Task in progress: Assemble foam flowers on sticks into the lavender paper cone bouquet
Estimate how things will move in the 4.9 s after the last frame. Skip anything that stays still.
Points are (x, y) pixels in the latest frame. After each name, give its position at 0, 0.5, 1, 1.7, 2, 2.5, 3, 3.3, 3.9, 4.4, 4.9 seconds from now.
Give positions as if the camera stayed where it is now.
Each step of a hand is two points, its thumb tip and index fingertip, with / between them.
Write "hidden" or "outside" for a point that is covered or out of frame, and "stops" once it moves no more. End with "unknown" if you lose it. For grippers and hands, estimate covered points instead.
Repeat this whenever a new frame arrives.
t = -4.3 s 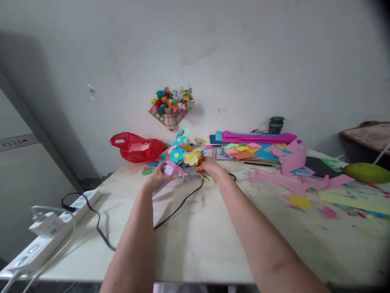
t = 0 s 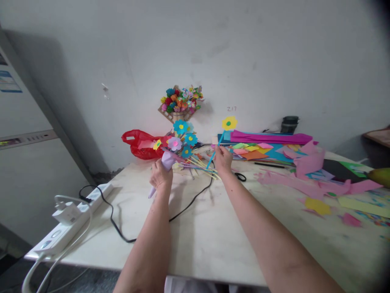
lavender paper cone bouquet: (173, 153) (177, 154) (180, 154) (183, 155) stops
yellow foam flower on blue stick: (223, 134) (227, 129) (222, 134) (220, 138) (221, 138) (220, 137) (219, 138) (218, 138) (216, 136) (215, 138) (218, 136)
left hand: (170, 166)/(161, 160) (173, 168)/(166, 165) (175, 168)/(169, 165) (180, 168)/(173, 164) (184, 168)/(174, 163) (185, 167)/(176, 163) (185, 167)/(174, 159) (185, 167)/(176, 158) stops
right hand: (216, 145)/(215, 154) (209, 137)/(212, 143) (204, 140)/(207, 146) (203, 144)/(206, 150) (204, 144)/(206, 150) (204, 145)/(205, 150) (204, 145)/(205, 151) (204, 146)/(204, 152) (201, 147)/(203, 151) stops

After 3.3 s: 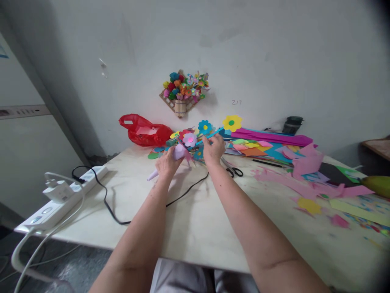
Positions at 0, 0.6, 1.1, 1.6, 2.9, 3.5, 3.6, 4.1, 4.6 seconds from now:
yellow foam flower on blue stick: (222, 129) (221, 126) (218, 128) (222, 126) (211, 132) stops
right hand: (205, 137)/(205, 143) (202, 137)/(203, 142) (201, 137)/(201, 143) (201, 137)/(201, 142) (197, 139)/(198, 144) (197, 140)/(198, 145) (197, 140)/(198, 145) (197, 140)/(197, 144) (199, 143)/(198, 145)

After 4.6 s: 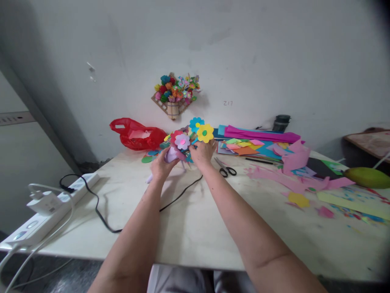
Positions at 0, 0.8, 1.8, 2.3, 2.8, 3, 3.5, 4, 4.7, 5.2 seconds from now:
lavender paper cone bouquet: (177, 149) (176, 149) (179, 150) (169, 146) (164, 136) (169, 139) (180, 146) (185, 147) (162, 139) (146, 136)
yellow foam flower on blue stick: (201, 136) (201, 133) (190, 125) (194, 129) (151, 98) (152, 108) (178, 114) (189, 116) (153, 115) (130, 117)
left hand: (178, 159)/(169, 148) (177, 158)/(167, 148) (176, 160)/(168, 152) (168, 155)/(157, 147) (165, 147)/(157, 144) (169, 151)/(166, 149) (179, 157)/(178, 153) (180, 164)/(176, 149) (169, 153)/(158, 152) (158, 149)/(150, 151)
right hand: (192, 145)/(191, 147) (188, 144)/(190, 146) (218, 142)/(219, 139) (205, 149)/(200, 152) (184, 160)/(184, 165) (176, 163)/(176, 164) (175, 162)/(175, 160) (178, 160)/(178, 160) (196, 162)/(193, 159) (185, 167)/(183, 166)

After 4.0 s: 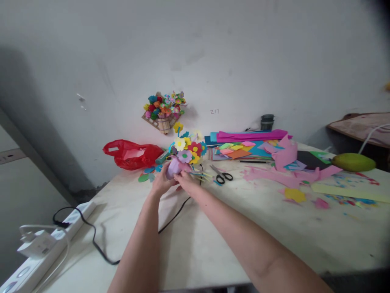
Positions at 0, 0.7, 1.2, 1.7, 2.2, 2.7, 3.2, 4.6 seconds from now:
lavender paper cone bouquet: (179, 160) (155, 156) (139, 156) (148, 156) (156, 158) (163, 164) (166, 166) (161, 169)
yellow foam flower on blue stick: (178, 130) (143, 135) (122, 140) (134, 135) (141, 128) (153, 129) (169, 135) (154, 136)
light blue foam flower on yellow stick: hidden hidden hidden hidden hidden (210, 144) (223, 129) (210, 129)
left hand: (176, 179)/(171, 163) (163, 168)/(154, 169) (152, 167)/(145, 169) (158, 168)/(149, 168) (162, 169)/(148, 166) (160, 176)/(150, 167) (158, 177)/(153, 170) (154, 179)/(151, 175)
right hand: (173, 174)/(173, 174) (192, 173)/(189, 171) (182, 180)/(180, 179) (183, 186)/(179, 184) (188, 174)/(186, 176) (200, 156)/(201, 157) (211, 136)/(212, 139) (183, 138)/(186, 142)

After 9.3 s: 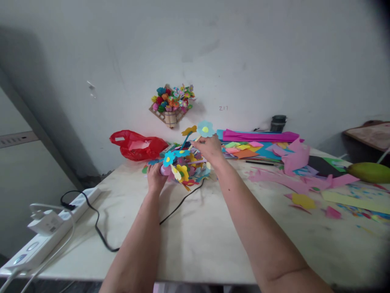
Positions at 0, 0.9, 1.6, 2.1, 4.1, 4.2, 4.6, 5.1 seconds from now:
yellow foam flower on blue stick: (188, 133) (188, 133) (187, 134) (184, 129) hidden (172, 127) (175, 130) (175, 131)
light blue foam flower on yellow stick: (201, 135) (201, 138) (199, 137) (214, 128) (188, 183) stops
right hand: (192, 141)/(194, 146) (191, 142)/(192, 146) (187, 142)/(190, 151) (204, 127)/(202, 132) (184, 151)/(179, 152) (183, 153)/(179, 153) (185, 162)/(182, 160) (181, 168)/(181, 166)

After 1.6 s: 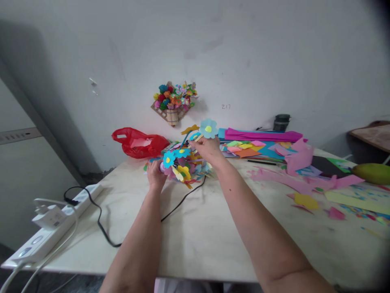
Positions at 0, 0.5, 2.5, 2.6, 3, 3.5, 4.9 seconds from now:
yellow foam flower on blue stick: (189, 132) (187, 126) hidden (174, 125) (177, 128) (177, 129) hidden
light blue foam flower on yellow stick: (202, 135) (218, 125) (191, 180) stops
right hand: (189, 140)/(193, 149) (207, 125)/(204, 130) (187, 149)/(181, 150) (186, 151)/(181, 151) (187, 160)/(184, 158) (183, 166)/(183, 164) (186, 154)/(185, 158)

